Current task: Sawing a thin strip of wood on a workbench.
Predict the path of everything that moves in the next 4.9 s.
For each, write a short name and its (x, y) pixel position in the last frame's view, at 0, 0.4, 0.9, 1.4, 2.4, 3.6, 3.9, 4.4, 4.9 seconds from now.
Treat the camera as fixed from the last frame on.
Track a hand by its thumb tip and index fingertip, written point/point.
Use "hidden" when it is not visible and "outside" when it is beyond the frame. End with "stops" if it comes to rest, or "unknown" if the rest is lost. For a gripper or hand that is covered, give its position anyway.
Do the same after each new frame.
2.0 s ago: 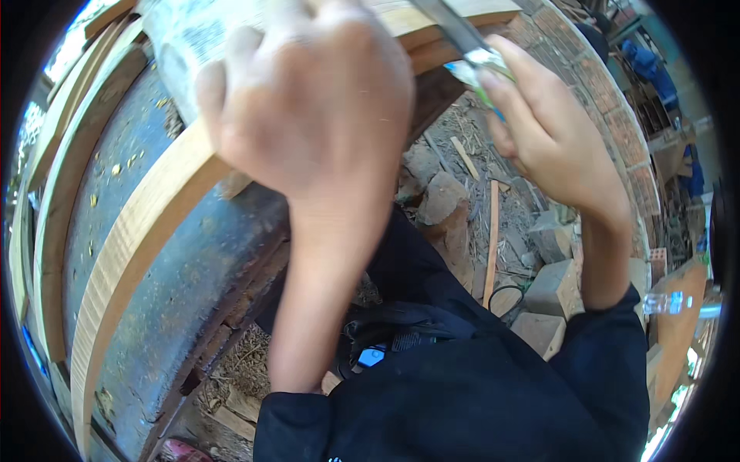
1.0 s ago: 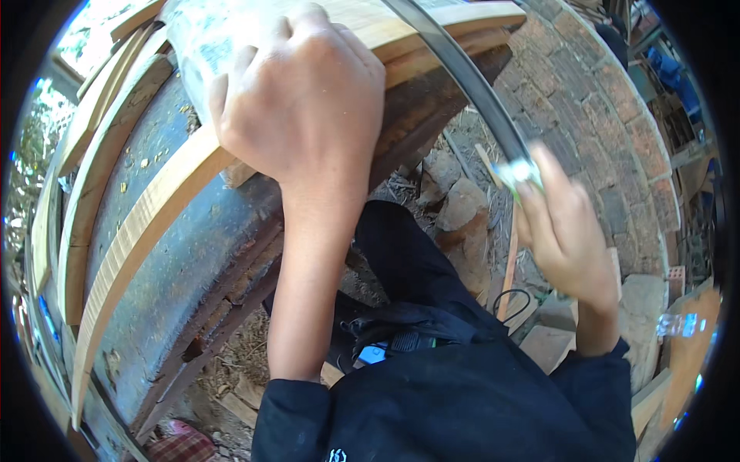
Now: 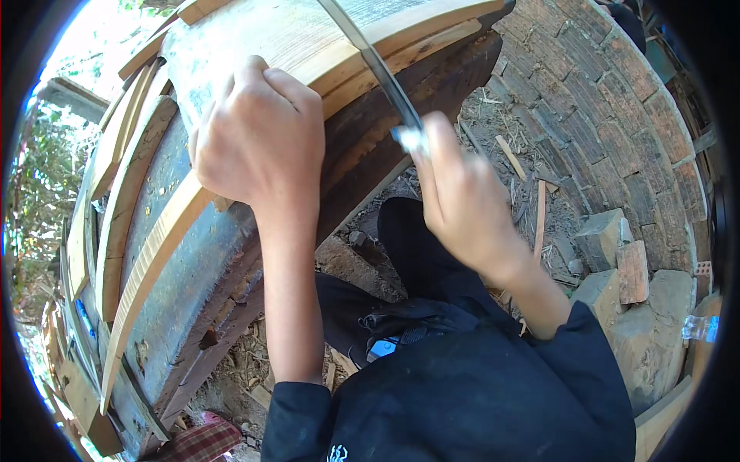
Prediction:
hacksaw blade with wrapped grip: (372, 60) (362, 68) (454, 190) (430, 143) (468, 121) (379, 86) (385, 83) (383, 83) (340, 26)
long thin wooden strip: (194, 191) (190, 187) (188, 184) (184, 186) (185, 205) (182, 203) (181, 202) (180, 205) (201, 168)
left hand: (262, 80)/(263, 82) (249, 79)/(254, 89) (251, 77)/(252, 85) (237, 81)/(240, 89) (320, 112)/(273, 103) (317, 95)/(272, 82) (317, 91)/(276, 78) (324, 72)/(284, 84) (278, 51)/(275, 75)
right hand: (415, 152)/(430, 149) (429, 183)/(431, 166) (488, 284)/(485, 268) (484, 250)/(479, 232) (503, 223)/(500, 223) (452, 207)/(443, 186) (455, 202)/(446, 181) (454, 206)/(449, 183) (429, 150)/(429, 133)

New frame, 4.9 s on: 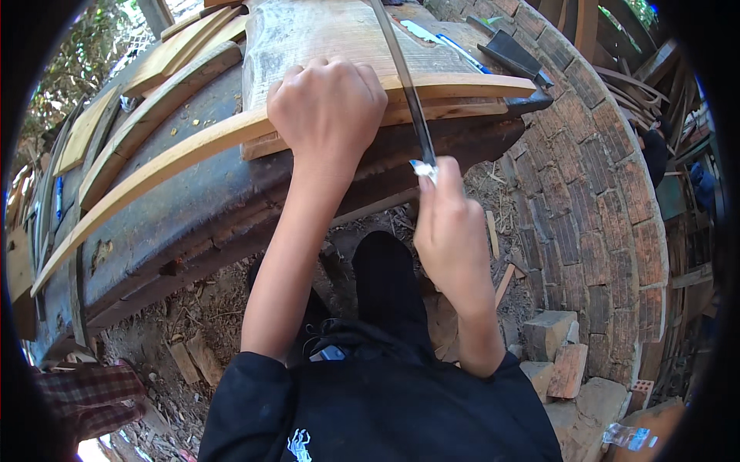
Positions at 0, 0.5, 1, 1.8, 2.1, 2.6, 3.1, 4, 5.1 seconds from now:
hacksaw blade with wrapped grip: (402, 72) (416, 119) (415, 89) (410, 78) (412, 83) (412, 83) (428, 122) (408, 76) (426, 120)
long thin wooden strip: (245, 126) (243, 130) (253, 123) (252, 117) (255, 116) stops
left hand: (350, 68)/(336, 85) (346, 72)/(338, 75) (345, 66)/(336, 75) (343, 65)/(337, 77) (343, 62)/(336, 74) (344, 66)/(336, 76) (339, 55)/(330, 62) (347, 61)/(337, 72) (355, 60)/(346, 70)
right hand: (424, 195)/(429, 182) (431, 229)/(439, 218) (426, 200)/(432, 187) (416, 164)/(425, 144) (424, 175)/(427, 167) (418, 173)/(424, 165) (427, 216)/(433, 197) (425, 168)/(429, 166) (445, 239)/(452, 229)

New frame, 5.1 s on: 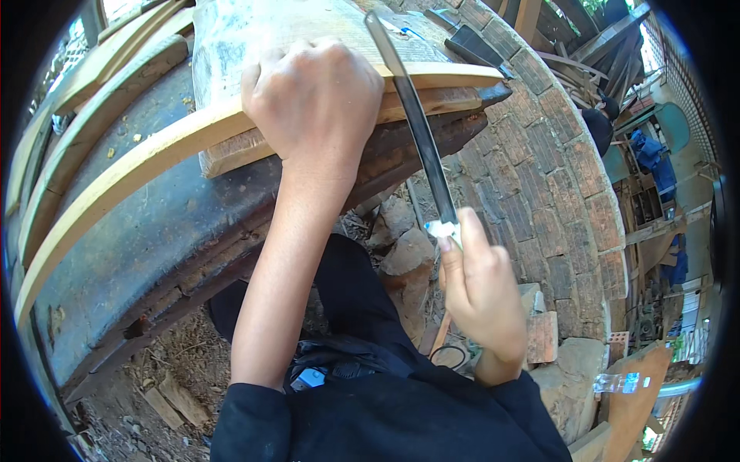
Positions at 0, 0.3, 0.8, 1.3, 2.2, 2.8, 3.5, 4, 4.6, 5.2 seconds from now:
hacksaw blade with wrapped grip: (416, 115) (408, 107) (403, 119) (483, 197) (391, 158) (390, 156) (383, 93) (403, 107) (381, 63) (387, 83)
long thin wooden strip: (217, 122) (209, 130) (206, 128) (202, 126) (202, 134) (192, 133) (185, 120) (194, 136) (201, 123) (211, 121)
left hand: (337, 47)/(321, 59) (324, 58)/(313, 67) (321, 53)/(309, 59) (323, 57)/(310, 66) (308, 65)/(298, 62) (302, 60)/(290, 64) (325, 37)/(303, 54) (325, 46)/(308, 61) (321, 50)/(322, 56) (319, 53)/(321, 58)
right hand: (448, 241)/(451, 229) (446, 240)/(451, 228) (434, 244)/(439, 237) (488, 310)/(483, 304) (414, 275)/(411, 260) (421, 277)/(419, 260) (408, 215)/(415, 208) (432, 234)/(437, 228) (408, 192)/(414, 187) (393, 207)/(402, 192)

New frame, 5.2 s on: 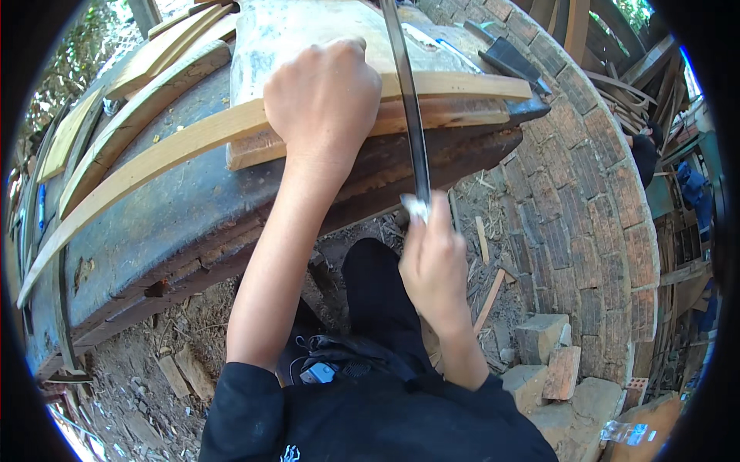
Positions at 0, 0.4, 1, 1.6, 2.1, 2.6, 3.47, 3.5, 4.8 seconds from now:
hacksaw blade with wrapped grip: (409, 92) (399, 66) (412, 94) (412, 124) (399, 94) (402, 108) (395, 103) (403, 117) (408, 105)
long thin wooden strip: (245, 119) (242, 119) (244, 116) (239, 121) (232, 123) (236, 136) (230, 124) (233, 127) (241, 126)
left hand: (342, 62)/(348, 67) (340, 62)/(348, 64) (335, 65)/(340, 68) (329, 57)/(330, 63) (330, 62)/(335, 65) (352, 63)/(334, 80) (348, 54)/(326, 80) (350, 53)/(328, 80) (361, 51)/(339, 72)
right hand: (409, 213)/(420, 199) (414, 185)/(419, 169) (421, 192)/(420, 177) (420, 221)/(420, 202) (406, 198)/(411, 183) (409, 216)/(409, 201) (412, 217)/(417, 197) (412, 219)/(417, 199) (408, 201)/(410, 183)

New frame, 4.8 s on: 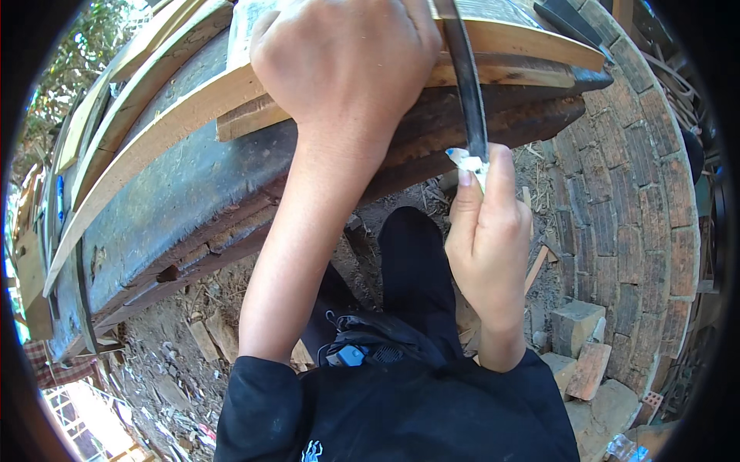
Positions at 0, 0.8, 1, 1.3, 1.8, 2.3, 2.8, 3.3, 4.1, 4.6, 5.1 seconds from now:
hacksaw blade with wrapped grip: (459, 52) (453, 136) (396, 53) (430, 127) (403, 81) (425, 76) (404, 36) (395, 77) (414, 103) (406, 56) (430, 102)
long thin wooden strip: (236, 88) (202, 109) (212, 119) (211, 113) (210, 103) (215, 108) (235, 105) (211, 99) (213, 100) (229, 101) (212, 102)
left hand: outside/(364, 9) (330, 34)/outside (331, 46)/(306, 2) (329, 48)/(312, 10) (320, 35)/(306, 0) (319, 22)/outside (332, 26)/outside (315, 35)/(302, 4) (313, 34)/outside (322, 27)/outside (315, 24)/outside
right hand: (459, 176)/(463, 152) (502, 282)/(510, 242) (458, 178)/(464, 174) (482, 282)/(492, 249) (499, 240)/(501, 211) (507, 226)/(505, 192) (468, 162)/(474, 145) (479, 209)/(476, 175) (481, 235)/(482, 187) (449, 157)/(448, 127) (496, 231)/(495, 199)

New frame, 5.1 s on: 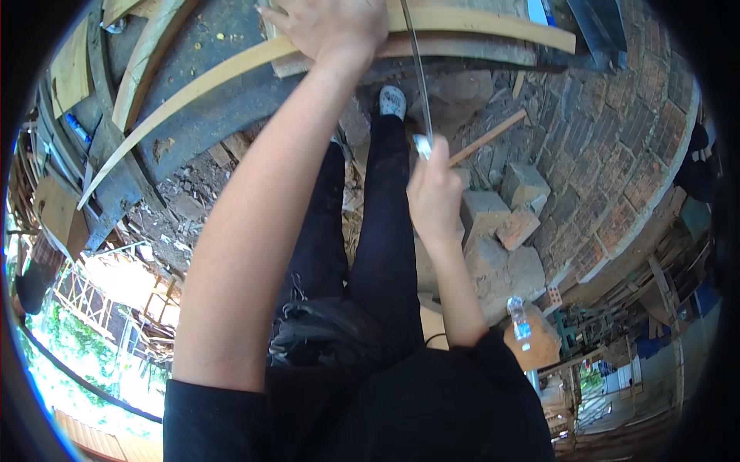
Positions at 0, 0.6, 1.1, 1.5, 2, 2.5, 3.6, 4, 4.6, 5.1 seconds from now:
hacksaw blade with wrapped grip: (416, 55) (430, 13) (437, 59) (425, 34) (420, 32) (427, 29) (512, 148) (478, 140) (439, 12) (449, 34)
long thin wooden strip: (268, 51) (269, 52) (263, 58) (276, 50) (277, 49) (285, 46) (272, 55) (280, 66) (263, 51) (277, 60)
left hand: outside outside outside outside outside outside (385, 17)/outside (384, 53)/(380, 36) (382, 21)/(370, 9) (385, 46)/(389, 19)
right hand: (422, 140)/(428, 125) (429, 108)/(438, 85) (433, 141)/(442, 122) (425, 122)/(435, 97) (423, 110)/(431, 99) (427, 124)/(437, 106) (475, 222)/(476, 217) (429, 221)/(430, 211) (436, 104)/(431, 103) (436, 122)/(426, 121)

